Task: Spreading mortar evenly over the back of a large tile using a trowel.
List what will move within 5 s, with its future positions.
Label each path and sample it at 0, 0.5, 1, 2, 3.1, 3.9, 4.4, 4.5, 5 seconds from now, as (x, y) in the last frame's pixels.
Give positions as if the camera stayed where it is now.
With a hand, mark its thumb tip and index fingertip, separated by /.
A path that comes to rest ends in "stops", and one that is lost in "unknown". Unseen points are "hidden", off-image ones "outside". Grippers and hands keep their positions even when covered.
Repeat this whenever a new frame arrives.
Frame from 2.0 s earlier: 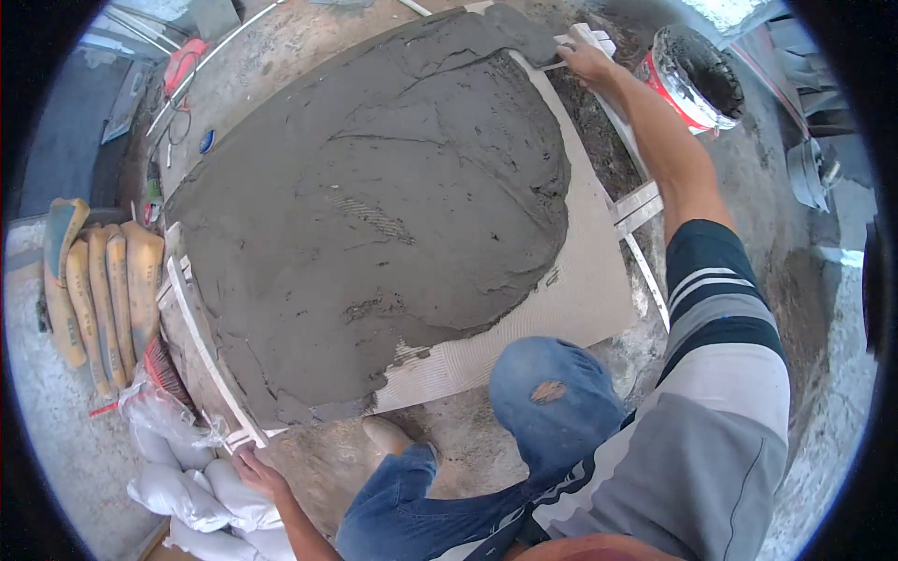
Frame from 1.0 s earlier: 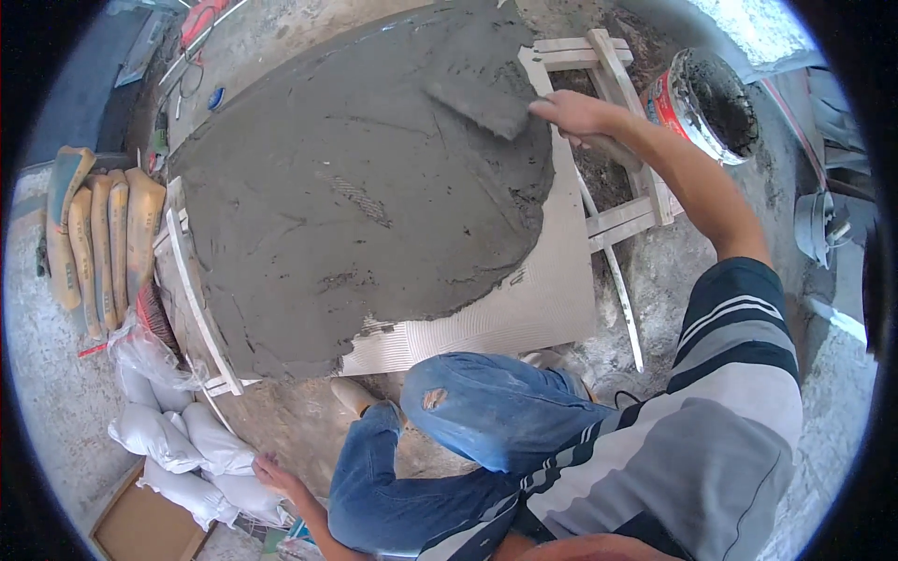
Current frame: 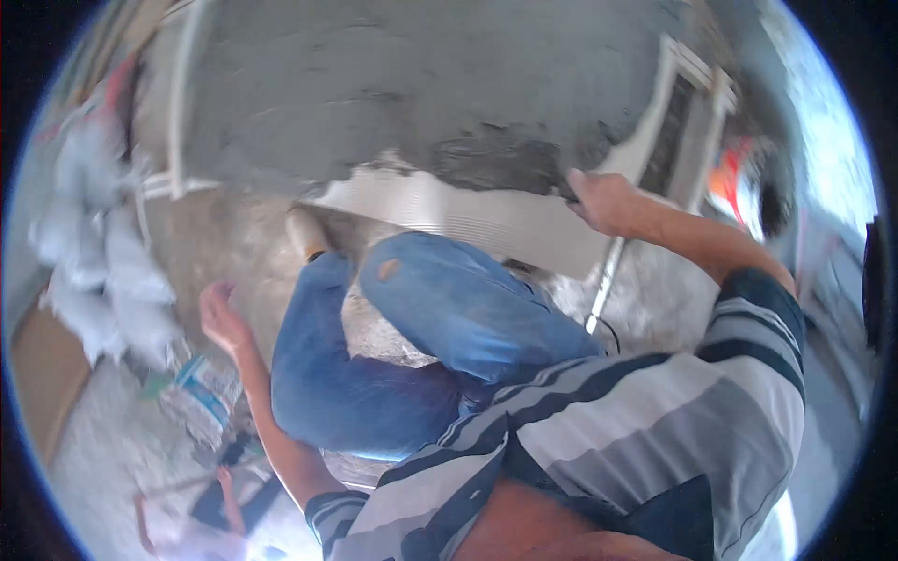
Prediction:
wooden-handled trowel: (516, 167) (635, 108) (673, 69) (693, 20) (692, 108) (587, 43) (641, 5) outside (439, 15)
left hand: (213, 286)/(227, 282) (208, 258)/(223, 258) (202, 257)/(212, 258) (209, 305)/(217, 313) (213, 236)/(216, 247) (220, 245)/(221, 253) (221, 276)/(223, 283) (230, 277)/(232, 285) (242, 283)/(245, 292)
right hand: (576, 203)/(582, 183) (648, 143)/(664, 142) (682, 107)/(695, 113) (708, 45)/(701, 35) (691, 139)/(694, 147) (617, 67)/(632, 66) (654, 25)/(649, 51) (652, 6)/(645, 30) (489, 13)/(513, 30)

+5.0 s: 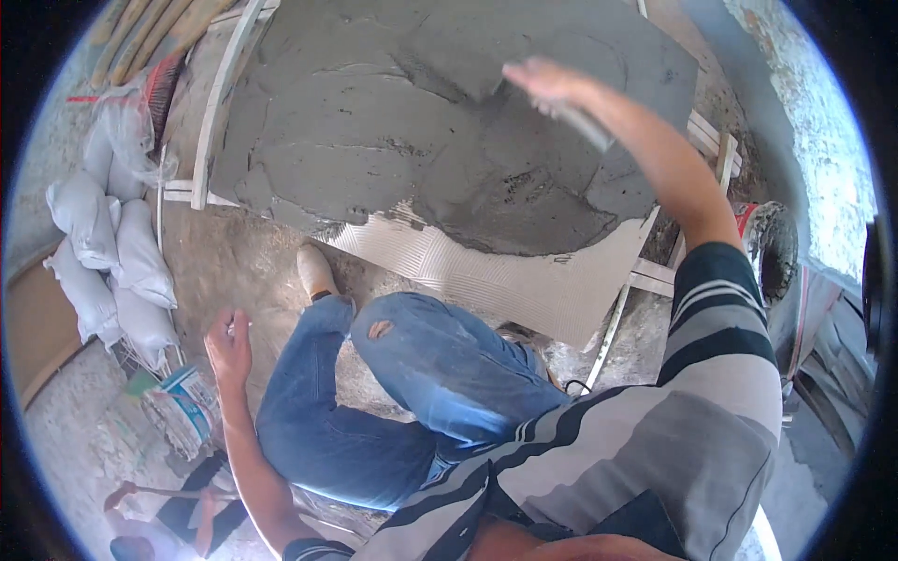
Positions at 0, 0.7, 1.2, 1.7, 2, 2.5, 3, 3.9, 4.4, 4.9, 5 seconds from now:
wooden-handled trowel: (463, 70) (394, 47) (519, 198) (537, 170) (550, 54) (477, 154) (262, 171) (519, 247) (580, 242) (531, 274) (588, 267)
left hand: (242, 310)/(244, 318) (248, 324)/(251, 328) (237, 315)/(241, 316) (226, 326)/(230, 327) (221, 350)/(222, 345) (386, 329)/(381, 318) (409, 338)/(416, 322) (433, 334)/(438, 326) (436, 334)/(444, 325) (444, 334)/(452, 322) (448, 336)/(455, 324)
right hand: (511, 72)/(532, 91) (434, 44)/(447, 44) (581, 191)/(570, 176) (608, 168)/(606, 157) (576, 95)/(580, 97) (523, 165)/(532, 160) (272, 207)/(294, 203) (487, 279)/(509, 282) (575, 283)/(592, 285) (556, 316)/(570, 308) (589, 317)/(606, 310)

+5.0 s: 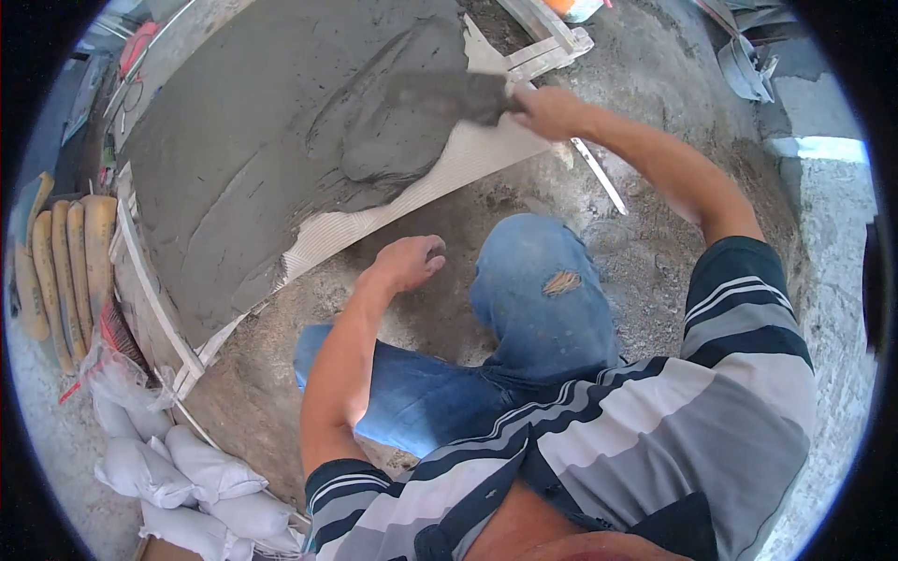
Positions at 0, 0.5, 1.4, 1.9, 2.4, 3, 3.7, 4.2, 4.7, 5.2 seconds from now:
wooden-handled trowel: (463, 97) (509, 42) (396, 216) (345, 263) (399, 93) (390, 133) (391, 71) (278, 205) (376, 78) (249, 143)
left hand: (438, 262)/(437, 250) (431, 263)/(429, 253) (463, 301)/(460, 288) (454, 326)/(452, 311) (458, 323)/(461, 301) (451, 313)/(451, 297) (460, 317)/(462, 300) (437, 318)/(438, 300) (436, 320)/(439, 302) (454, 319)/(456, 300)
right hand: (511, 122)/(520, 108) (544, 60)/(550, 63) (446, 223)/(455, 208) (384, 245)/(388, 218) (432, 105)/(446, 86) (434, 147)/(452, 128) (416, 82)/(428, 97) (312, 185)/(326, 163) (416, 70)/(433, 69) (274, 128)/(298, 132)

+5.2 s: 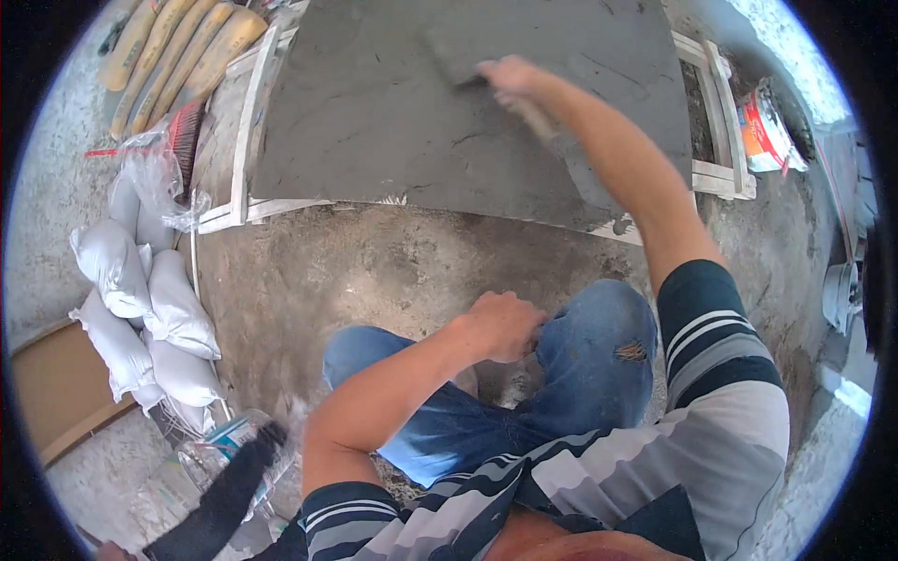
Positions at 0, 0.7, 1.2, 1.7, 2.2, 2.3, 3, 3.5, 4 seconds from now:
wooden-handled trowel: (457, 59) (395, 72) (348, 193) (299, 179) (293, 169) (287, 179) (655, 105) (682, 204) (797, 187)
left hand: (535, 342)/(545, 326) (500, 337)/(509, 319) (496, 327)/(503, 310) (501, 326)/(511, 307) (522, 316)/(530, 300) (523, 316)/(532, 295) (515, 289)/(519, 270) (529, 279)/(529, 267) (577, 284)/(571, 279)
right hand: (490, 65)/(504, 85) (419, 77)/(437, 89) (384, 180)/(394, 161) (314, 194)/(332, 190) (313, 175)/(334, 171) (309, 186)/(322, 182) (672, 150)/(672, 165) (710, 251)/(703, 256) (802, 237)/(797, 246)

